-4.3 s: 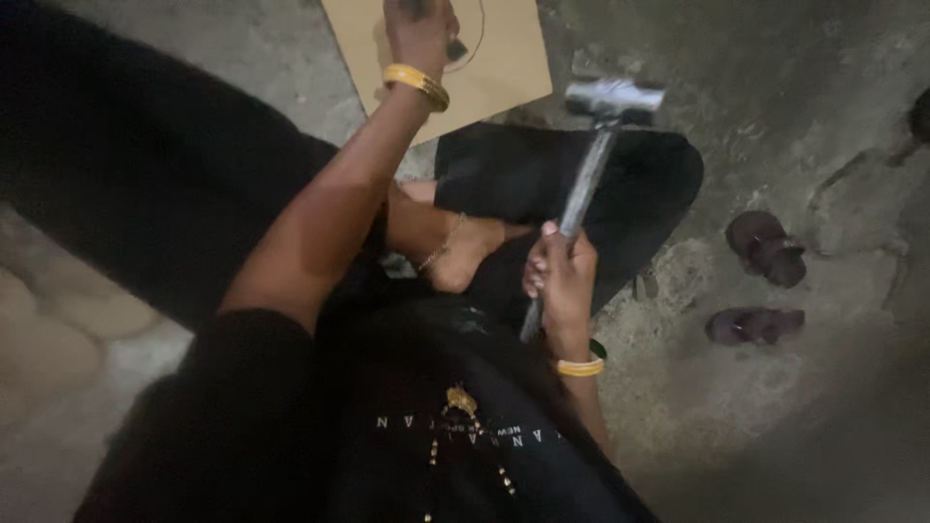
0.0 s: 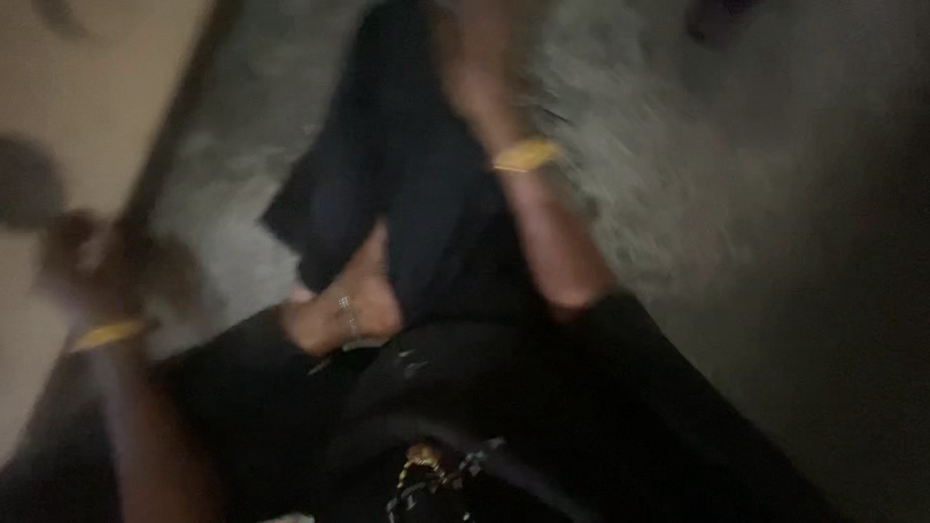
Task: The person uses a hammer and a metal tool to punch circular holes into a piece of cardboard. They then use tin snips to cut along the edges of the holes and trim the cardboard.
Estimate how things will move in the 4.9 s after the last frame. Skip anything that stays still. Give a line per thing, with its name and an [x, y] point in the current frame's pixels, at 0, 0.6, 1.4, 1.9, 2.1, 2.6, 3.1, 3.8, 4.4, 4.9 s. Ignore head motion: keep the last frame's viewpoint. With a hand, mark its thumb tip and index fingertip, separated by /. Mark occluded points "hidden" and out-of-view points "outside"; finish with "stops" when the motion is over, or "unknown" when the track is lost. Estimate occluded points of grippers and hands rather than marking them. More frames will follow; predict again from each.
cardboard panel with three round holes: [65, 123] [37, 109] outside [187, 218] [224, 241] [285, 282] [267, 282] [311, 270] [323, 186] [302, 173]
teal-handled tin snips: hidden [506, 164] [506, 164] [506, 164] [506, 164] [506, 164] [506, 164] [532, 179] [544, 186] [573, 213]
round cardboard cutout: hidden outside outside outside outside [424, 63] outside [507, 11] stops
left hand: [219, 225]/[193, 197] [164, 208]/[56, 181] [166, 269]/[23, 233] [298, 332]/[207, 298] [325, 372]/[239, 324] [348, 381]/[271, 329] [365, 391]/[285, 324] [381, 401]/[312, 334] [391, 284]/[318, 250] [382, 283]/[301, 226]

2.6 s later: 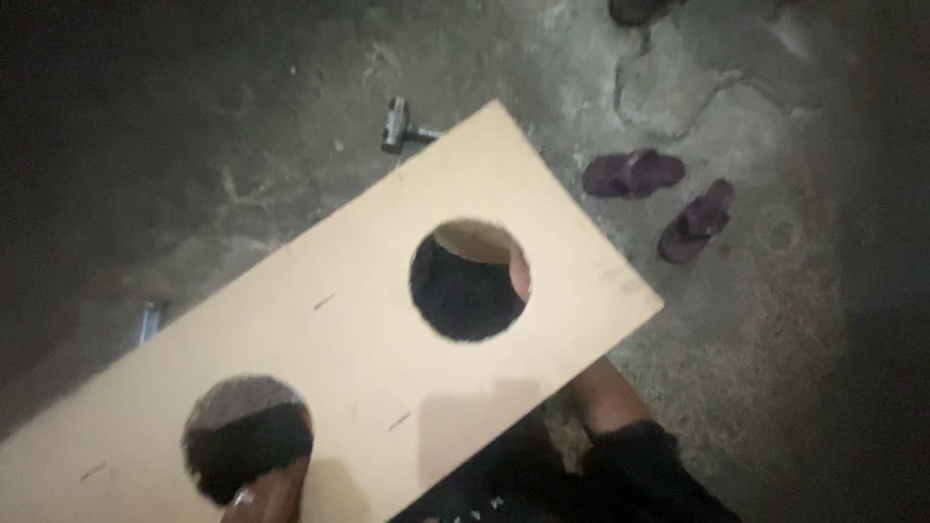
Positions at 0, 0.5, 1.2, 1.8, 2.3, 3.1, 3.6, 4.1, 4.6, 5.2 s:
cardboard panel with three round holes: [320, 385] [310, 379] [347, 379] [376, 312] [366, 298] [374, 301] [370, 304] [370, 303] [374, 307] [370, 316]
teal-handled tin snips: [536, 317] [536, 317] [545, 339] [550, 351] [577, 373] [501, 391] [496, 388] [492, 383] stops
round cardboard cutout: [474, 243] [586, 189] [546, 223] stops
left hand: [342, 504]/[292, 427] [362, 513]/[312, 422] outside/[328, 441] [407, 409]/[354, 364] [401, 406]/[351, 339] [402, 408]/[357, 338] [401, 413]/[357, 340] [396, 409]/[355, 338] [401, 417]/[359, 347] [405, 426]/[358, 353]
right hand: [500, 254]/[492, 232] [588, 211]/[582, 191] [594, 235]/[592, 227] [543, 389]/[575, 371] [569, 429]/[574, 434] [518, 429]/[527, 437] [515, 423]/[519, 440] [504, 418]/[523, 433] stops

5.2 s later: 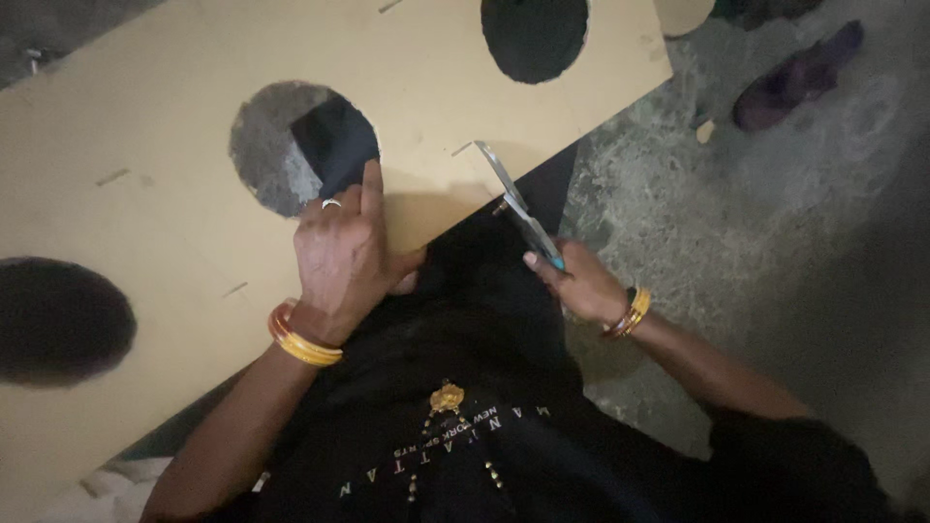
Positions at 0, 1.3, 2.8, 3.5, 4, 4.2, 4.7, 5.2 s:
cardboard panel with three round holes: [387, 109] [406, 64] [382, 10] [330, 101] [461, 81] [461, 85] stops
teal-handled tin snips: [525, 218] [528, 226] [519, 233] [531, 235] stops
left hand: [420, 256]/[369, 159] [430, 222]/[385, 111] [461, 173]/[378, 64] [372, 227]/[254, 154] [440, 221]/[385, 112] [434, 215]/[386, 114] [430, 226]/[389, 117] [441, 235]/[394, 131]
right hand: [528, 260]/[544, 274] [526, 264]/[542, 285] [528, 279]/[537, 278] [541, 284]/[530, 280] [537, 284]/[540, 297] [539, 280]/[534, 294] [531, 278]/[543, 296] [530, 272]/[543, 290]

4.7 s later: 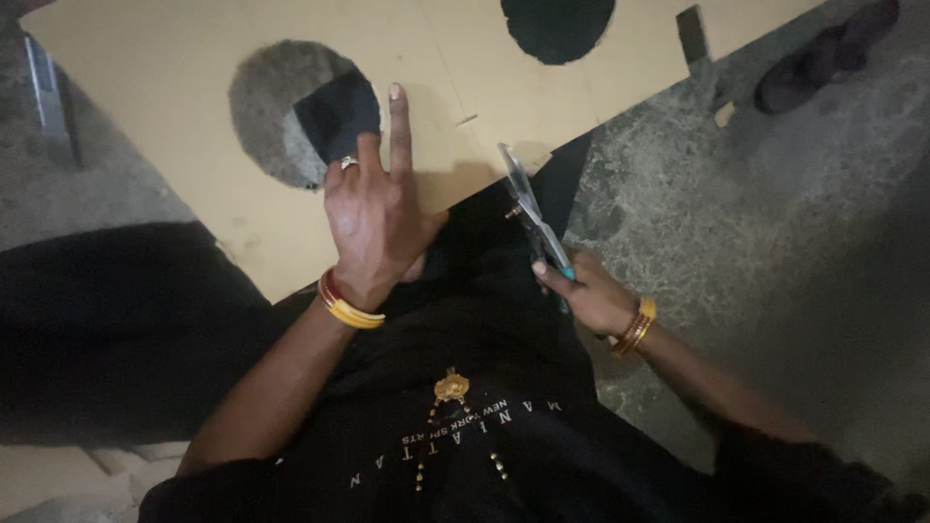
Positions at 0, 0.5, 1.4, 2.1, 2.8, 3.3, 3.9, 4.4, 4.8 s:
cardboard panel with three round holes: [469, 61] [470, 66] [472, 72] [459, 98] [477, 43] [485, 47] [481, 50] [487, 37] [493, 66]
left hand: [432, 209]/[389, 92] [444, 219]/[395, 107] [441, 239]/[399, 127] [450, 259]/[399, 155] [458, 184]/[398, 74] [473, 183]/[412, 68] [460, 195]/[417, 71] [462, 183]/[421, 70] [470, 218]/[432, 99]
right hand: [535, 265]/[547, 284] [535, 259]/[547, 278] [535, 255]/[550, 273] [547, 268]/[558, 287] [543, 269]/[539, 267] [531, 265]/[535, 266] [531, 255]/[545, 278] [532, 247]/[540, 266] [526, 252]/[534, 255]

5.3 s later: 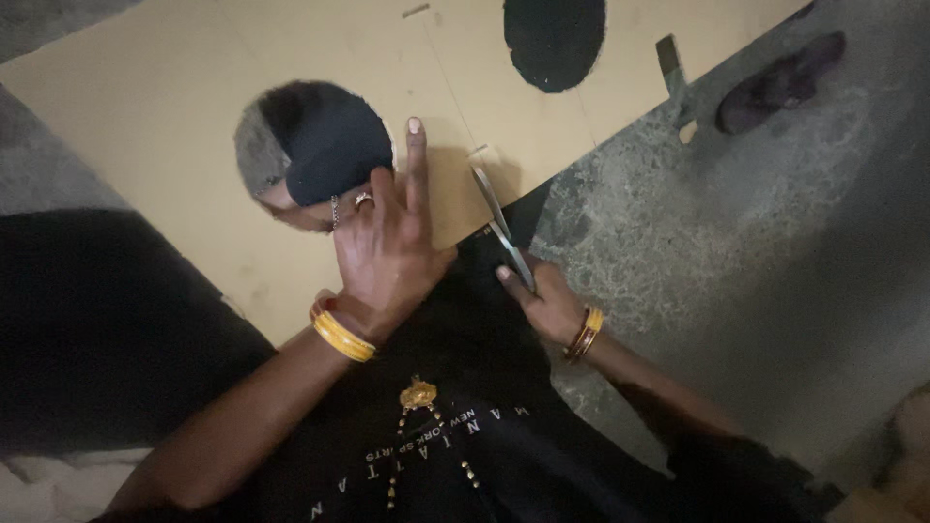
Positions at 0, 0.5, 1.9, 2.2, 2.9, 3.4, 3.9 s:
cardboard panel with three round holes: [468, 84] [469, 79] [431, 43] [419, 70] outside outside [339, 45]
teal-handled tin snips: [503, 235] [508, 238] [492, 258] [492, 258] [492, 258] [471, 250] [524, 252]
small rectangular cardboard scrap: hidden hidden [454, 145] [503, 156] [584, 174] [632, 185] [632, 185]
left hand: [436, 244]/[405, 125] [449, 245]/[407, 127] [445, 280]/[353, 147] [419, 285]/[331, 154] [335, 28]/outside [301, 82]/outside [412, 197]/[318, 106]
right hand: [501, 269]/[506, 269] [507, 269]/[512, 269] [460, 168]/[455, 134] [502, 158]/[499, 149] [645, 181]/[669, 146] [526, 274]/[524, 251] [523, 292]/[523, 285]

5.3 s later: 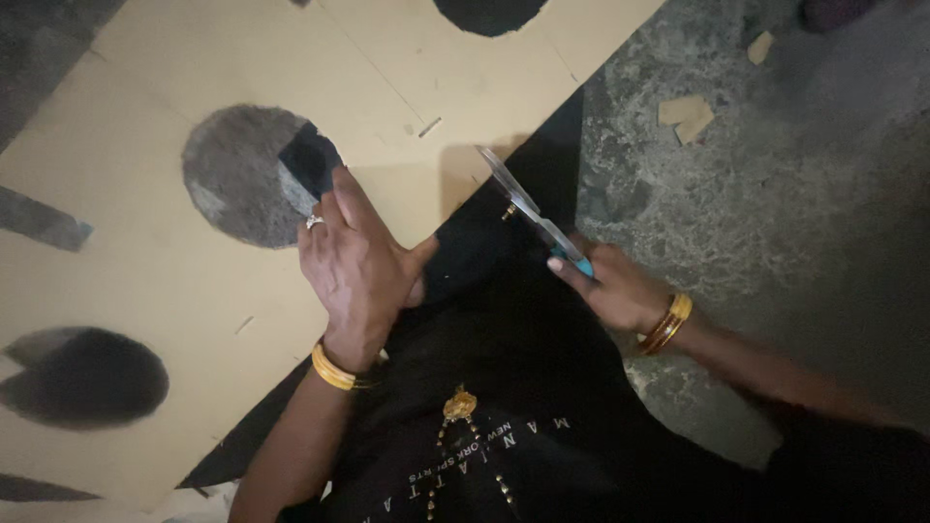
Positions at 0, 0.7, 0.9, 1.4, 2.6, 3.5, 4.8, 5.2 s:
cardboard panel with three round holes: [334, 123] [354, 132] [355, 129] [365, 139] [305, 81] [355, 104] [383, 117] [400, 129]
teal-handled tin snips: [539, 222] [532, 220] [528, 217] [533, 216] [542, 203] stops
left hand: [432, 244]/[336, 168] [443, 253]/[353, 184] [441, 253]/[350, 182] [452, 265]/[361, 197] [438, 191]/[316, 131] [458, 224]/[361, 153] [484, 239]/[388, 170] [491, 246]/[402, 173]
right hand: [552, 261]/[560, 263] [553, 261]/[569, 276] [545, 255]/[556, 258] [551, 255]/[575, 274] [563, 254]/[571, 260] [559, 254]/[565, 269] [550, 247]/[562, 247] [546, 246]/[563, 241]

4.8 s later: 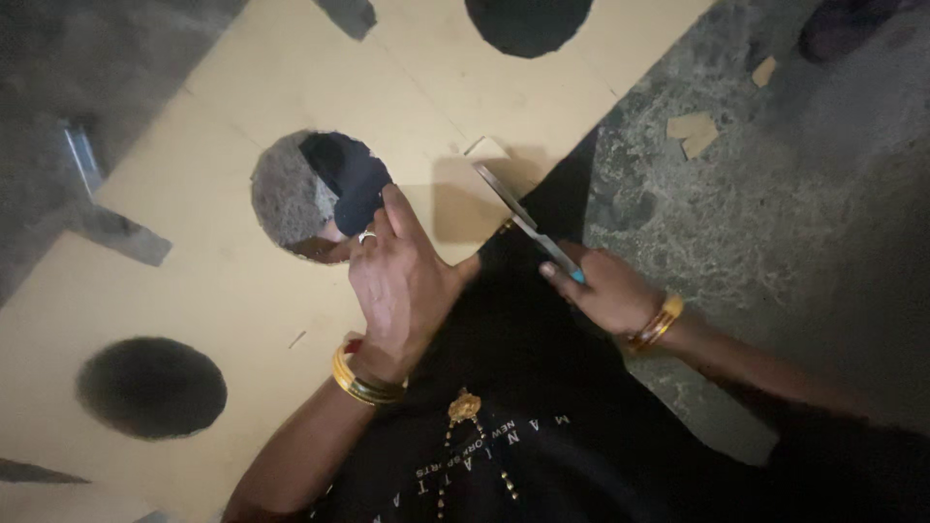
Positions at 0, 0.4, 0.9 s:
cardboard panel with three round holes: [385, 138] [402, 150] [348, 68]
teal-handled tin snips: [532, 231] [534, 229] [518, 265]
left hand: [481, 260]/[388, 191] [488, 267]/[402, 194] [459, 221]/[343, 139]
right hand: [546, 268]/[558, 268] [542, 267]/[558, 262] [552, 192]/[554, 148]

